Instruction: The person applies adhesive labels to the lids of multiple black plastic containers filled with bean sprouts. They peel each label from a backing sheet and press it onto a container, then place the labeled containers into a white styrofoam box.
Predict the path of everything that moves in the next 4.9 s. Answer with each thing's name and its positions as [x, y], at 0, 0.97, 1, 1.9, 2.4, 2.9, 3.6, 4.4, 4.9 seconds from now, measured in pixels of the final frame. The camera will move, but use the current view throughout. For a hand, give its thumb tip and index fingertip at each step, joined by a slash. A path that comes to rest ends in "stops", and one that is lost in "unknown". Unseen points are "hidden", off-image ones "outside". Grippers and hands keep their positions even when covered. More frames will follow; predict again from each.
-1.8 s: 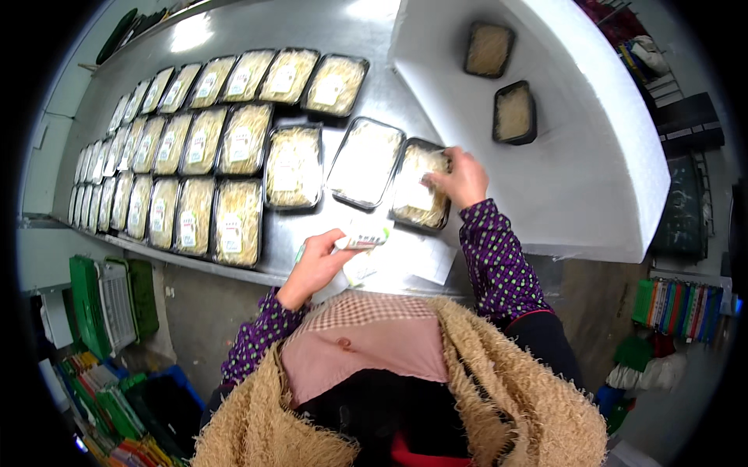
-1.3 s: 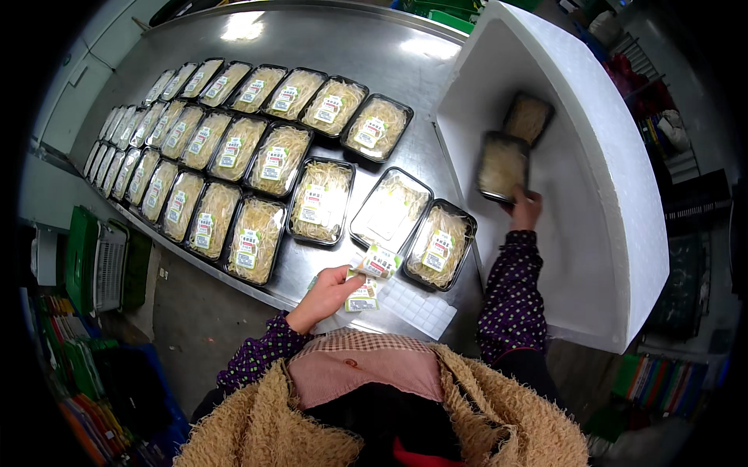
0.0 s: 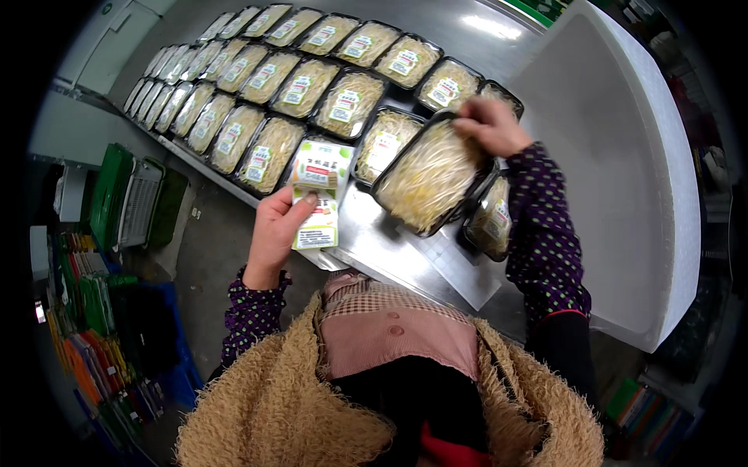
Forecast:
black container of bean sprouts: [432, 175] [363, 217] stops
long white label backing strip: [318, 196] [334, 233] [333, 235] [341, 270] [334, 274] [326, 277] [311, 273] [361, 257] [355, 240]
white and green product label: [321, 165] [339, 208] [337, 209] [348, 255] [340, 256] [334, 254] [368, 223] [349, 220] [349, 220]
white and green product label: [316, 221] [331, 252] [332, 252] [334, 289] [328, 290] [315, 300] [302, 262] [335, 243] [364, 226]
left hand: [310, 198]/[321, 192] [328, 234]/[338, 229] [331, 236]/[339, 231] [344, 265]/[342, 260] [337, 264]/[337, 256] [329, 261]/[329, 260] [311, 278]/[312, 266] [313, 261]/[307, 242] [354, 223]/[356, 221]
right hand: [459, 123]/[466, 122] [353, 187]/[350, 172] [350, 195]/[347, 180] [353, 261]/[364, 254] [344, 263]/[359, 255] [340, 253]/[343, 241] [368, 221]/[377, 213] [351, 248]/[355, 233] [374, 237]/[380, 210]

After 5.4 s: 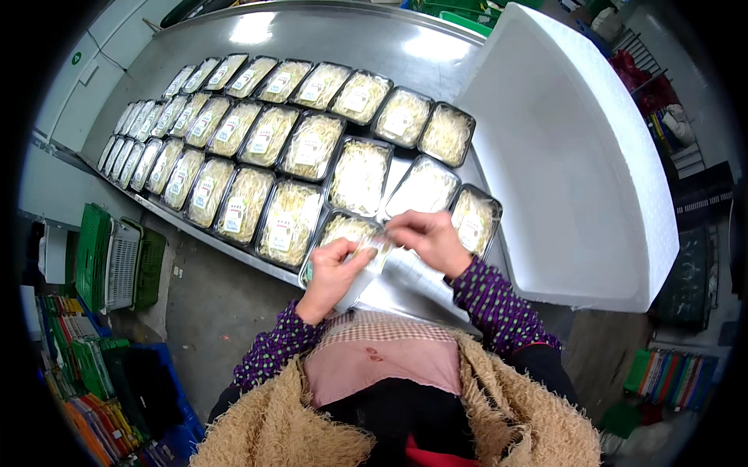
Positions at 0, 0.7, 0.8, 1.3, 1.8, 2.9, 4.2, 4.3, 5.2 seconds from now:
white styrofoam box: [567, 169] [567, 169] [567, 169] [600, 164] [611, 258] [611, 341] [564, 343] stops
long white label backing strip: [365, 264] [387, 253] [393, 250] [425, 287] [457, 313] [515, 317] [384, 439] [391, 443] [248, 438]
white and green product label: [379, 242] [447, 140] [453, 136] [455, 144] stops
left hand: [370, 254]/[366, 255] [381, 263]/[376, 264] [382, 260]/[376, 260] [413, 286]/[408, 287] [448, 303]/[441, 307] [499, 328]/[498, 323] [386, 444]/[376, 416] [385, 445]/[379, 425] [132, 409]/[133, 407]
right hand: [403, 219]/[400, 212] [446, 142]/[460, 122] [453, 144]/[466, 121] [696, 216]/[702, 214] [638, 340]/[637, 341] [594, 361]/[582, 359] [366, 451]/[360, 447] [368, 454]/[359, 452] [510, 352]/[519, 345]

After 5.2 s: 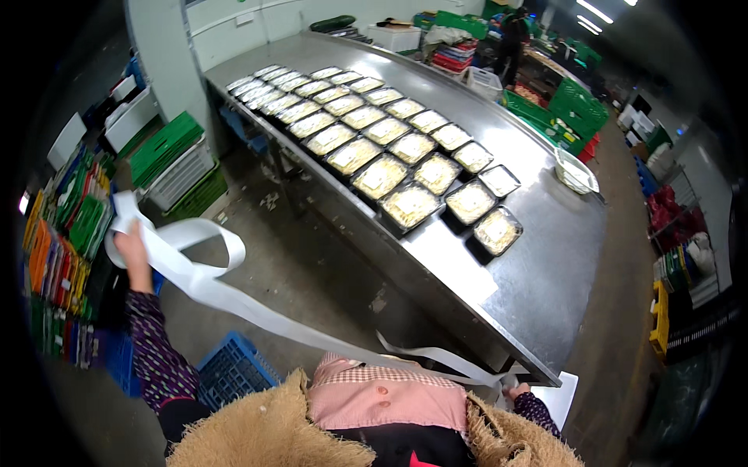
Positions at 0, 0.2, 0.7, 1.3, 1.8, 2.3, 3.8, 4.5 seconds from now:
long white label backing strip: [240, 302] [357, 342] [628, 232] [541, 255] stops
sheet of small green stickers: [450, 263] [450, 263] [450, 263] [450, 263] [462, 266] [495, 219] [470, 173] [473, 200]
left hand: [146, 218]/[145, 221] [339, 279]/[331, 277] [448, 242]/[453, 226] [443, 274]/[456, 260] [451, 286]/[476, 258] [498, 217]/[498, 224] [486, 133]/[489, 135] [466, 200]/[470, 190]
right hand: [501, 386]/[510, 385] [452, 331]/[451, 320] [641, 204]/[654, 194] [526, 287]/[546, 272] [473, 286]/[478, 287] [515, 229]/[523, 226] [494, 179]/[500, 174] [486, 196]/[482, 191]

